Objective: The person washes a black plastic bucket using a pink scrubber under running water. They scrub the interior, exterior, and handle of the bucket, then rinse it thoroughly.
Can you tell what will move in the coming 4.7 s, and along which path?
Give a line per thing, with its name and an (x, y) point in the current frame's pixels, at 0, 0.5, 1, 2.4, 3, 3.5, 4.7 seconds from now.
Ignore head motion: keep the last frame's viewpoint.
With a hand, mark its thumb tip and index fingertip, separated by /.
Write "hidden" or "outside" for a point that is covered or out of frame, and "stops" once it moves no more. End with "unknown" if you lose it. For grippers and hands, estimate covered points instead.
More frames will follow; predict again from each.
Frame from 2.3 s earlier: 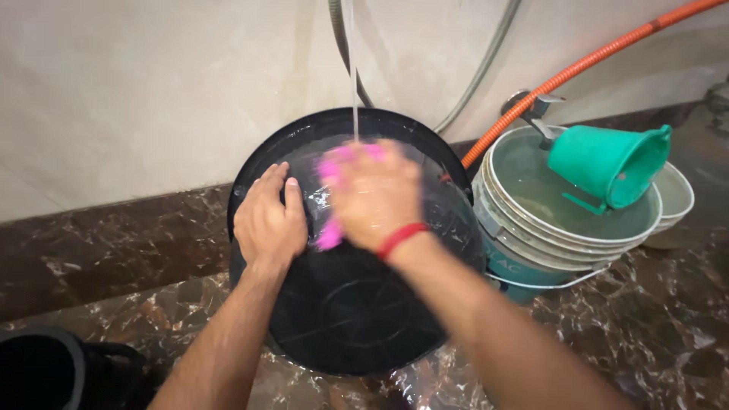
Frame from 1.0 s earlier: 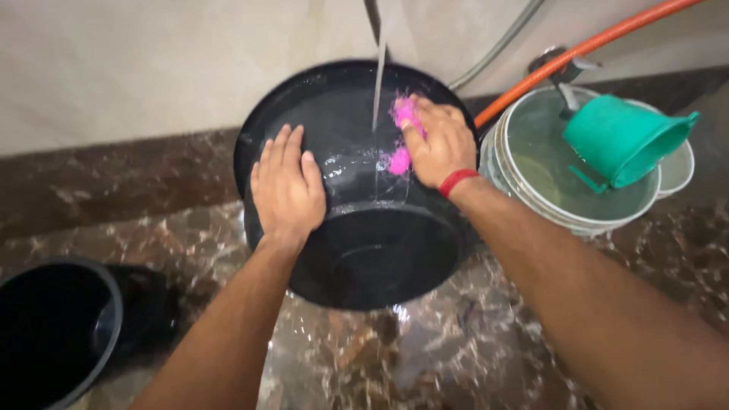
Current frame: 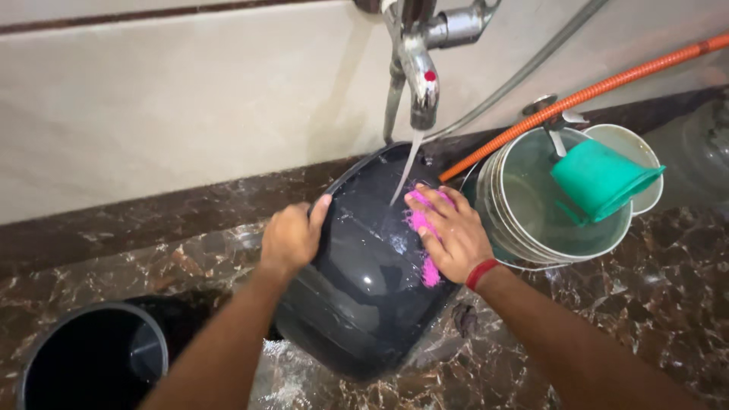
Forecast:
black plastic tub: (370, 264) (407, 272) (383, 270) (386, 278) (371, 284) (353, 276) (344, 296)
pink scrubber: (426, 225) (374, 220) (347, 223) (382, 220) (388, 193) (359, 196) (433, 252)
left hand: (327, 195)/(313, 217) (342, 226)/(341, 243) (308, 216)/(310, 236) (316, 242)/(318, 252) (277, 248)/(281, 266) (251, 254)/(259, 276) (231, 290)/(245, 306)
right hand: (424, 231)/(411, 196) (360, 241)/(357, 206) (344, 233)/(328, 217) (378, 223)/(382, 195) (382, 184)/(382, 181) (357, 185)/(363, 165) (435, 246)/(436, 231)

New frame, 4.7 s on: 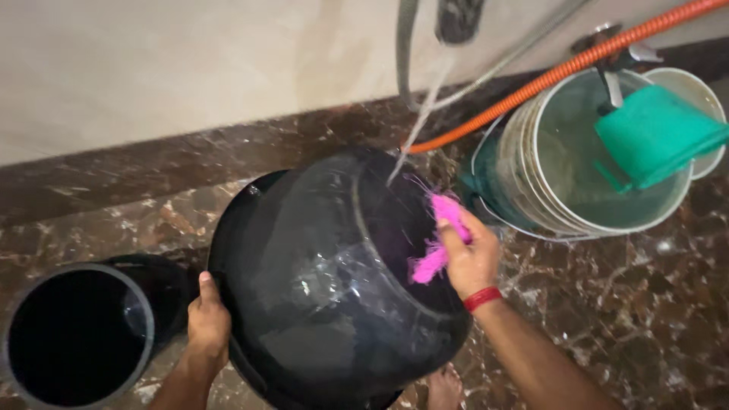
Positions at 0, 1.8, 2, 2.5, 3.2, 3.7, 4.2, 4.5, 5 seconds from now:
black plastic tub: (336, 279) (383, 269) (383, 269) (383, 269) (372, 237) stops
pink scrubber: (442, 233) (378, 273) (379, 262) (388, 271) (334, 183) (318, 209) (336, 175) (333, 177) (335, 184)
right hand: (445, 225)/(447, 207) (373, 292)/(368, 266) (374, 283)/(369, 256) (391, 288)/(376, 247) (333, 187)/(330, 167) (311, 201)/(309, 189) (321, 173)/(322, 165) (320, 180)/(319, 173) (323, 183)/(320, 171)

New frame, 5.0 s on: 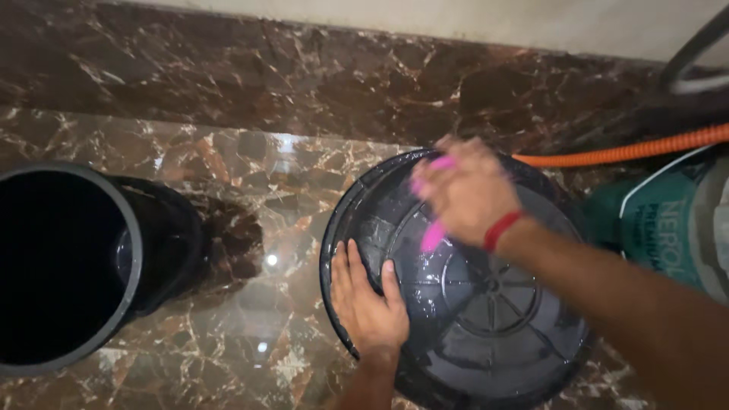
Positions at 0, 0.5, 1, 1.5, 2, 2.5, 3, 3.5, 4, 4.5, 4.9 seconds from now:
black plastic tub: (458, 279) (459, 275) (452, 271) (459, 263) (463, 270) (464, 268) (462, 257) (463, 258) (465, 260) (464, 272) (465, 274)
pink scrubber: (435, 194) (427, 197) (430, 173) (501, 177) (509, 184) (512, 187) (432, 220) (424, 221) (423, 194) (404, 230) (418, 278)
left hand: (386, 259)/(345, 237) (387, 256)/(346, 234) (383, 252)/(344, 231) (382, 252)/(346, 229) (384, 250)/(350, 227) (386, 250)/(350, 227) (372, 250)/(344, 225) (368, 251)/(343, 223) (365, 252)/(341, 223) (358, 257)/(338, 230) (361, 259)/(346, 229)
right hand: (423, 187)/(418, 170) (413, 183)/(408, 170) (408, 195)/(404, 164) (492, 167)/(492, 149) (500, 166)/(504, 149) (499, 197)/(504, 159) (417, 240)/(422, 194) (404, 238)/(404, 197) (395, 202)/(404, 160) (392, 246)/(399, 212) (410, 292)/(415, 248)

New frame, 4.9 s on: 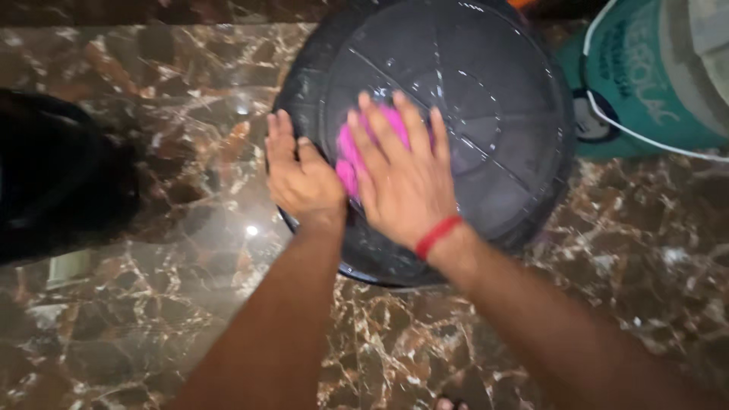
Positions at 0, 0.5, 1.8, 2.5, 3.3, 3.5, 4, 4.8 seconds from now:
black plastic tub: (424, 137) (424, 142) (422, 129) (419, 130) (418, 140) (417, 136) (421, 136) (427, 120)
pink scrubber: (367, 142) (389, 179) (406, 22) (434, 115) (487, 136) (495, 44) (353, 145) (440, 26)
left hand: (307, 142)/(284, 112) (301, 144)/(286, 116) (322, 118)/(280, 107) (323, 125)/(279, 110) (317, 129)/(278, 115) (313, 130)/(275, 116) (294, 137)/(276, 118) (309, 134)/(281, 111)
right hand: (361, 161)/(357, 107) (372, 197)/(364, 140) (390, 38)/outside (417, 126)/(425, 71) (468, 129)/(490, 77) (476, 61)/(506, 3) (350, 145)/(347, 80) (428, 29)/outside

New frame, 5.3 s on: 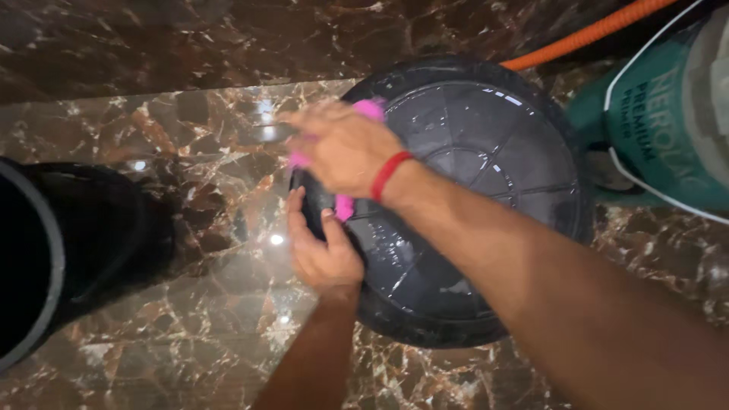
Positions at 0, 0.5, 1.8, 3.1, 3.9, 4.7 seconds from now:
black plastic tub: (442, 203) (435, 204) (414, 245) (416, 250) stops
pink scrubber: (339, 142) (366, 111) (450, 128) (368, 165) (397, 161) (362, 174)
left hand: (326, 215)/(298, 192) (328, 212)/(302, 189) (335, 292)/(294, 272) (385, 222)/(328, 176) (390, 221)/(327, 175) (385, 225)/(328, 175)
right hand: (295, 165)/(297, 144) (354, 133)/(361, 118) (442, 143)/(450, 110) (367, 192)/(365, 169) (377, 178)/(383, 165) (363, 203)/(365, 182)

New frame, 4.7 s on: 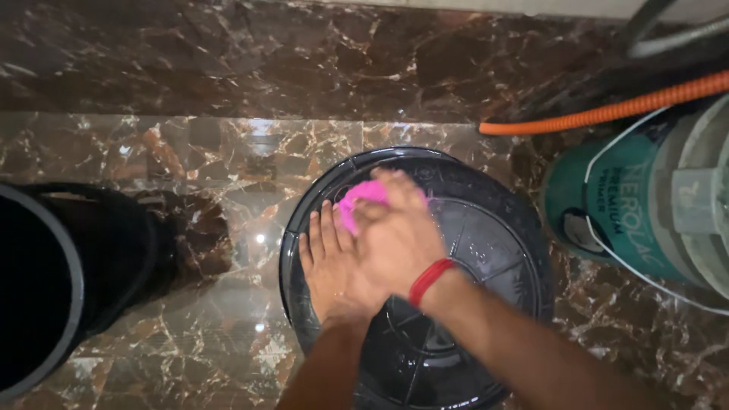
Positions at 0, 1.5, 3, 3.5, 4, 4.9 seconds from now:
black plastic tub: (417, 280) (421, 292) (430, 273) (421, 266) (421, 264) (410, 261)
pink scrubber: (370, 205) (530, 268) (373, 187) (430, 161) (449, 156) (386, 165)
left hand: (386, 254)/(335, 202) (375, 240)/(319, 210) (354, 255)/(314, 231) (341, 248)/(303, 230) (344, 247)/(305, 229) (333, 242)/(293, 225)
right hand: (369, 234)/(372, 213) (516, 273)/(534, 245) (356, 227)/(357, 207) (413, 176)/(411, 164) (418, 176)/(424, 171) (387, 199)/(384, 172)

